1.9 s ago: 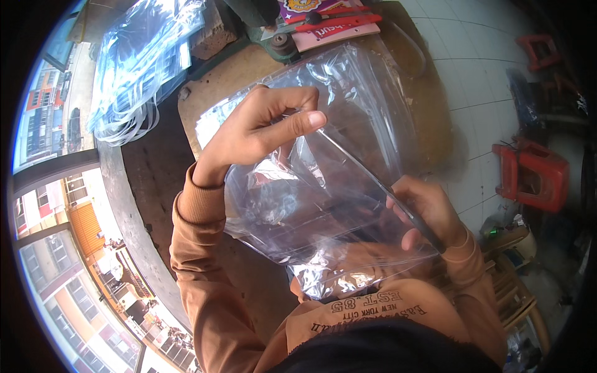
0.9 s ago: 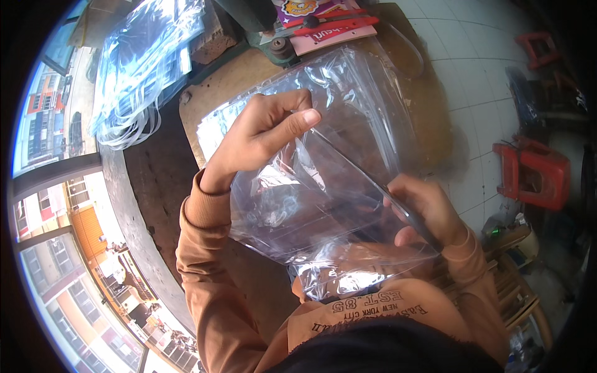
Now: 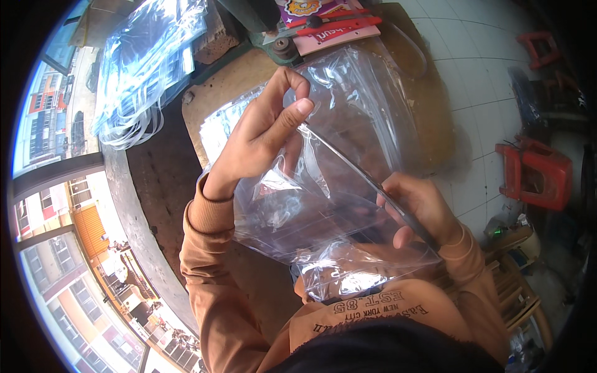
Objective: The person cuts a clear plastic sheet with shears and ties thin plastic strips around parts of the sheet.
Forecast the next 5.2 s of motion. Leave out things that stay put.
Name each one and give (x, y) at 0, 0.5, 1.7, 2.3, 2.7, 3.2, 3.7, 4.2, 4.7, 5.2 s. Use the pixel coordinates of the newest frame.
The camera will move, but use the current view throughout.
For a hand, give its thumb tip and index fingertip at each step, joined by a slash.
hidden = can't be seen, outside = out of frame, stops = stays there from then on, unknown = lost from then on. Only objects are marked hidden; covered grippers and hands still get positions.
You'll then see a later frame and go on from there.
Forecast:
black-handled metal shears: (390, 200) (390, 199) hidden hidden hidden (426, 140) stops
clear plastic bag with handles: (312, 205) (314, 206) (325, 211) (306, 177) (310, 175) (317, 171) (315, 165) (321, 165) (319, 169) (306, 180)
left hand: (308, 102)/(300, 102) (308, 103)/(302, 102) (332, 143)/(308, 130) (385, 210)/(389, 213) (388, 208)/(406, 195) (389, 210)/(405, 185) (370, 211)/(382, 204) (275, 245)/(261, 236) (294, 263)/(290, 249) (331, 263)/(314, 244)
right hand: (382, 251)/(381, 200) (378, 247)/(380, 199) (420, 152)/(427, 125) (389, 164)/(392, 163) (387, 78)/(387, 104) (516, 105)/(523, 88) (415, 185)/(416, 172) (418, 158)/(413, 163) (336, 259)/(334, 234) (336, 282)/(340, 261)

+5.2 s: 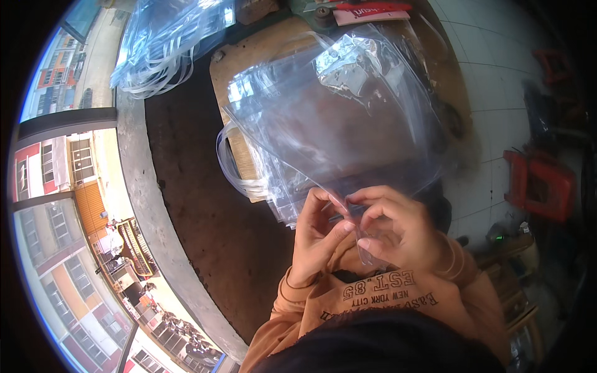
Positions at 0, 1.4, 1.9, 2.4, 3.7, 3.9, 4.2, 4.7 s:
clear plastic bag with handles: (336, 135) (339, 130) (338, 127) (338, 131) (325, 148) (283, 148) (332, 124) (334, 127)
left hand: (354, 225)/(338, 204) (354, 214)/(341, 205) (309, 182)/(279, 162) (292, 176)/(266, 157) (267, 210)/(229, 192) (261, 264)/(233, 261) (343, 205)/(352, 202) (361, 228)/(366, 221)
right hand: (359, 245)/(364, 222) (386, 202)/(386, 206) (379, 210)/(380, 208) (379, 209)/(382, 208) (440, 153)/(444, 152) (445, 158)/(450, 149) (431, 152)/(433, 135) (427, 159)/(438, 142)

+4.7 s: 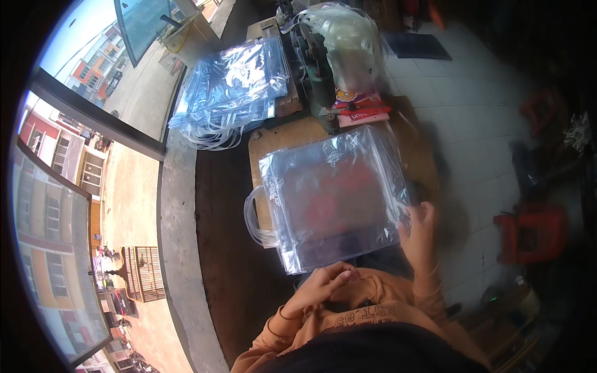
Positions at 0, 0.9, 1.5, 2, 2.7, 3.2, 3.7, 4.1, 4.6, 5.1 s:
clear plastic bag with handles: (334, 199) (343, 191) (341, 198) (346, 201) (337, 195) (337, 198) (336, 197) (334, 194) (335, 191) (332, 195)
left hand: (348, 273)/(353, 271) (305, 136)/(306, 133) (370, 174)/(378, 166) (380, 182)/(381, 176) (352, 171)/(350, 172) (358, 168)/(357, 174) (360, 169)/(359, 174) (358, 167)/(357, 172) (357, 161)/(356, 168) (368, 245)/(372, 237)
right hand: (403, 222)/(410, 208) (379, 186)/(384, 167) (385, 183)/(385, 173) (413, 175)/(409, 171) (360, 208)/(369, 198) (366, 188)/(370, 186) (378, 182)/(372, 183) (371, 215)/(378, 207) (368, 241)/(379, 227) (379, 238)/(380, 232)

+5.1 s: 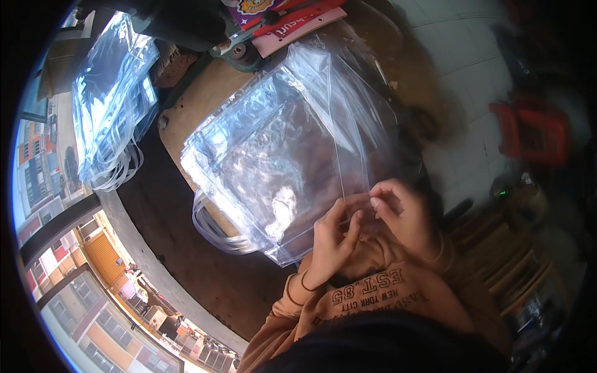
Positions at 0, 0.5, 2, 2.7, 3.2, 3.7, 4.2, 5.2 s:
black-handled metal shears: (415, 121) (415, 121) (415, 121) (415, 121) (415, 121) (415, 121) (415, 121) (421, 217)
clear plastic bag with handles: (289, 159) (290, 155) (293, 153) (294, 155) (292, 156) (292, 155) (294, 155) (302, 151)
left hand: (361, 214)/(363, 197) (371, 209)/(369, 196) (394, 231)/(398, 218) (381, 223)/(387, 214) (382, 216)/(390, 206) (378, 211)/(383, 212) (375, 211)/(385, 216) (397, 214)/(410, 197)
right hand: (373, 201)/(373, 191) (383, 211)/(384, 199) (401, 214)/(395, 212) (399, 205)/(394, 207) (397, 205)/(391, 207) (390, 191)/(391, 198) (410, 137)/(415, 108) (414, 262)/(404, 235)

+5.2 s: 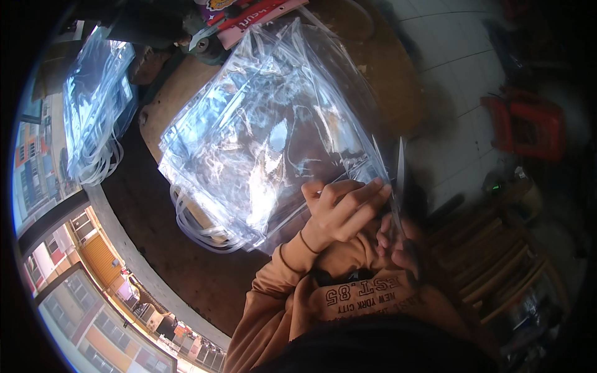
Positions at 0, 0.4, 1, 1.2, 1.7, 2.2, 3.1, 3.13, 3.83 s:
right hand: (391, 256)/(382, 227) (390, 260)/(388, 228) (400, 260)/(390, 228) (398, 263)/(389, 227) (386, 257)/(394, 224) (384, 258)/(398, 218) (403, 259)/(391, 231) (400, 261)/(391, 231) (386, 262)/(391, 224)

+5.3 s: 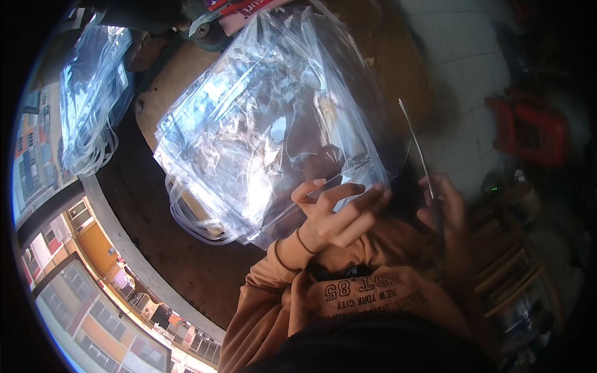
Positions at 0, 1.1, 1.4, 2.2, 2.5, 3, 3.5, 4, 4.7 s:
black-handled metal shears: (428, 179) (405, 88) (405, 88) (405, 88) (405, 88) (405, 88) (405, 88) (405, 88) hidden
clear plastic bag with handles: (269, 135) (258, 138) (264, 142) (262, 147) (263, 147) (268, 149) (264, 149) (249, 155) (246, 158)
thin clear plastic strip: (407, 155) (353, 178) (362, 148) (363, 192) (366, 166) (406, 151) (383, 142) (353, 133) (343, 48)
left hand: (368, 200)/(381, 198) (347, 228)/(349, 229) (351, 237)/(350, 241) (354, 234)/(357, 237) (357, 240)/(359, 243) (344, 261)/(343, 262) (348, 246)/(351, 261) (358, 241)/(314, 188) (332, 215)/(322, 157)
right hand: (411, 212)/(421, 180) (365, 183)/(361, 171) (375, 152)/(367, 145) (373, 218)/(369, 210) (366, 168)/(367, 163) outside (363, 143)/(363, 125) (353, 146)/(356, 141) (354, 39)/(351, 34)

